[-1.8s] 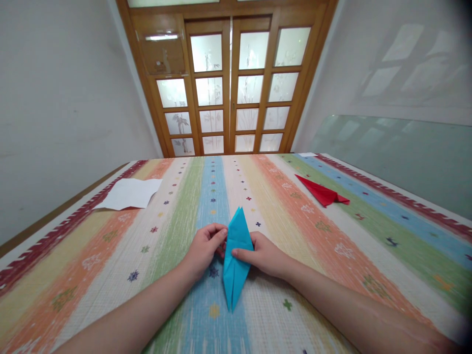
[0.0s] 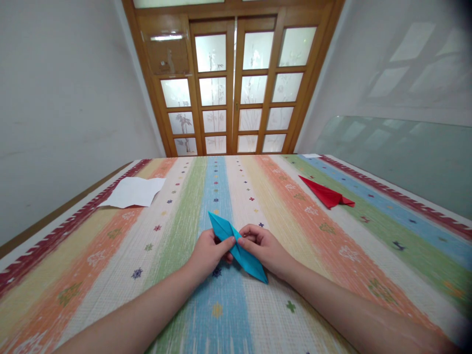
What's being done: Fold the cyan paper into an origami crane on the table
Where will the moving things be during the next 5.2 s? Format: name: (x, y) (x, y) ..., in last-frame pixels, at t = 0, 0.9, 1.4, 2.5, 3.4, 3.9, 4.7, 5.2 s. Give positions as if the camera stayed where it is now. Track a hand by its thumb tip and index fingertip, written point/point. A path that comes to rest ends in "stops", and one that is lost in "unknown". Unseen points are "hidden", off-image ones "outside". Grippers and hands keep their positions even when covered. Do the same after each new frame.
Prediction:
cyan folded origami paper: (237, 247) (238, 251) (239, 256) (237, 241) (239, 242) (244, 236) (247, 232) (250, 234)
left hand: (238, 236)/(233, 243) (239, 236)/(232, 250) (231, 229)/(225, 242) (234, 233)/(229, 242) (235, 237)/(238, 233) (234, 241)/(241, 237) (234, 243)/(244, 240) (232, 244)/(244, 241)
right hand: (238, 239)/(240, 242) (234, 250)/(231, 261) (232, 256)/(247, 265) (242, 235)/(244, 230) (241, 238)/(245, 237) (241, 244)/(238, 242) stops

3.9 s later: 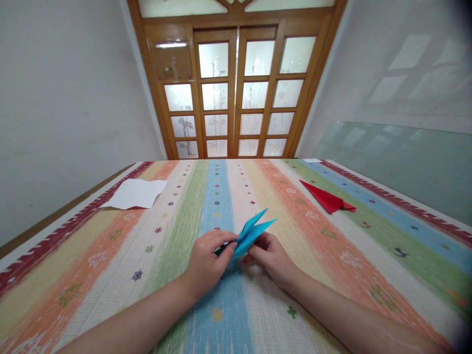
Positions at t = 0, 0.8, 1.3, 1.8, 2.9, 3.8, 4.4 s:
cyan folded origami paper: (245, 239) (248, 235) (250, 238) (251, 237) (236, 238) (237, 244) (236, 246)
left hand: (235, 244)/(242, 241) (235, 246)/(245, 243) (233, 247)/(245, 244) (233, 248)/(245, 241) (235, 228)/(236, 230) (240, 241)/(237, 237) (242, 243)/(238, 239)
right hand: (242, 247)/(239, 245) (241, 248)/(241, 245) (241, 247)/(241, 246) (241, 246)/(239, 245) (245, 245)/(252, 248) (239, 244)/(247, 249) (242, 247)/(242, 253)

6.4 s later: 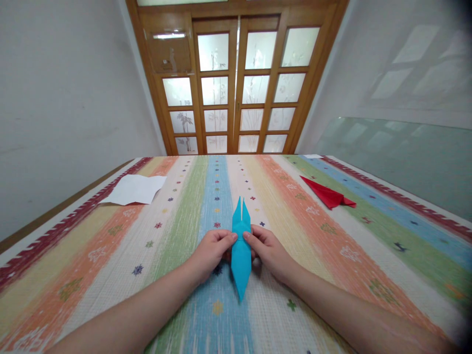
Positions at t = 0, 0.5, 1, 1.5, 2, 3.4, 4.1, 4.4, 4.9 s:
cyan folded origami paper: (241, 245) (241, 255) (243, 265) (247, 274) (245, 264) (239, 246) (237, 243) stops
left hand: (241, 234)/(238, 248) (239, 233)/(234, 249) (240, 237)/(238, 244) (234, 229)/(228, 238) (213, 211)/(213, 217) (240, 239)/(235, 237) (236, 235)/(229, 235) (234, 232)/(237, 230) (234, 234)/(236, 228)
right hand: (243, 232)/(245, 244) (239, 238)/(240, 250) (238, 246)/(239, 260) (238, 254)/(251, 266) (240, 242)/(247, 257) (241, 233)/(241, 240) (241, 234)/(246, 234) (243, 232)/(247, 232) (242, 235)/(243, 228)

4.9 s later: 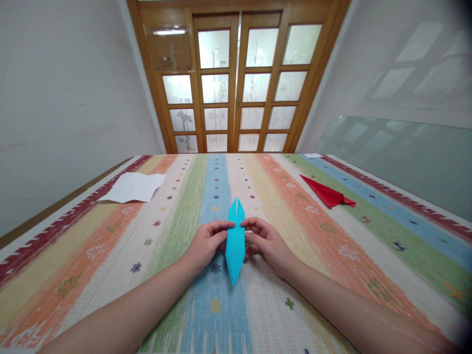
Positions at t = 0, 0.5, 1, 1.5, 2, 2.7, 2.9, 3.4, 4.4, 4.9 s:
cyan folded origami paper: (235, 239) (234, 238) (233, 242) (235, 244) (233, 246) (228, 243) (226, 244) (233, 242) (239, 223) (238, 225)
left hand: (233, 232)/(235, 226) (234, 231)/(237, 231) (233, 230)/(236, 231) (235, 232)/(229, 215) (231, 231)/(227, 233) (231, 226)/(234, 235) (228, 223)/(231, 234) (231, 225)/(228, 220) (236, 234)/(231, 220) (235, 230)/(230, 238)
right hand: (241, 233)/(242, 226) (239, 235)/(241, 232) (239, 236)/(243, 237) (240, 233)/(241, 220) (238, 238)/(241, 241) (238, 241)/(231, 235) (239, 242)/(230, 234) (239, 239)/(238, 229) (241, 234)/(246, 222) (240, 233)/(238, 236)

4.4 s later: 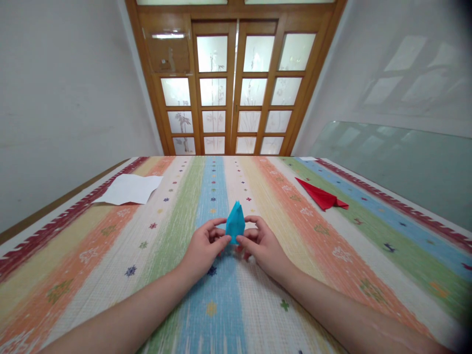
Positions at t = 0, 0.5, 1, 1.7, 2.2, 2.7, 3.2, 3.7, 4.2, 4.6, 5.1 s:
cyan folded origami paper: (235, 225) (234, 227) (235, 224) (240, 227) (243, 227) (244, 231) (231, 224) (228, 228) (231, 223) (233, 223) (233, 233)
left hand: (232, 236)/(228, 222) (231, 232)/(226, 240) (233, 238)/(235, 233) (235, 244)/(237, 235) (228, 240)/(239, 234) (228, 241)/(228, 229) (229, 236)/(229, 232) (232, 236)/(232, 235) (230, 234)/(226, 218) (228, 236)/(233, 230) (223, 241)/(236, 242)
right hand: (237, 236)/(242, 224) (236, 235)/(234, 238) (240, 230)/(238, 222) (235, 237)/(237, 239) (233, 242)/(234, 233) (232, 244)/(232, 241) (234, 242)/(231, 236) (235, 241)/(235, 239) (236, 238)/(247, 234) stops

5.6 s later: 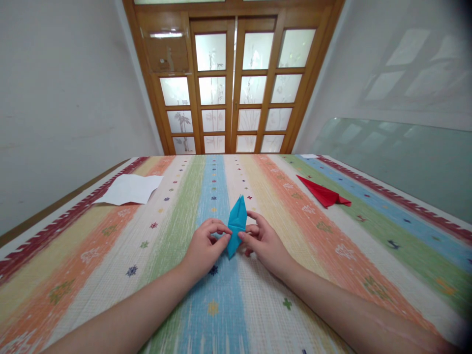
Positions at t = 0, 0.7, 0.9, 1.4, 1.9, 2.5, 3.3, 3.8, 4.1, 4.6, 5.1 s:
left hand: (229, 235)/(233, 236) (231, 231)/(230, 231) (233, 234)/(231, 234) (233, 236)/(231, 240) (231, 236)/(226, 236) (233, 234)/(235, 232) (230, 234)/(227, 213) (225, 239)/(237, 239) (228, 242)/(239, 243) (237, 235)/(235, 238) (233, 232)/(230, 243)
right hand: (239, 232)/(241, 215) (236, 236)/(235, 234) (237, 233)/(237, 237) (234, 241)/(238, 243) (233, 246)/(235, 241) (237, 239)/(231, 235) (239, 233)/(246, 224) (241, 229)/(243, 226) (239, 234)/(246, 228) (238, 233)/(243, 225) (239, 229)/(243, 240)

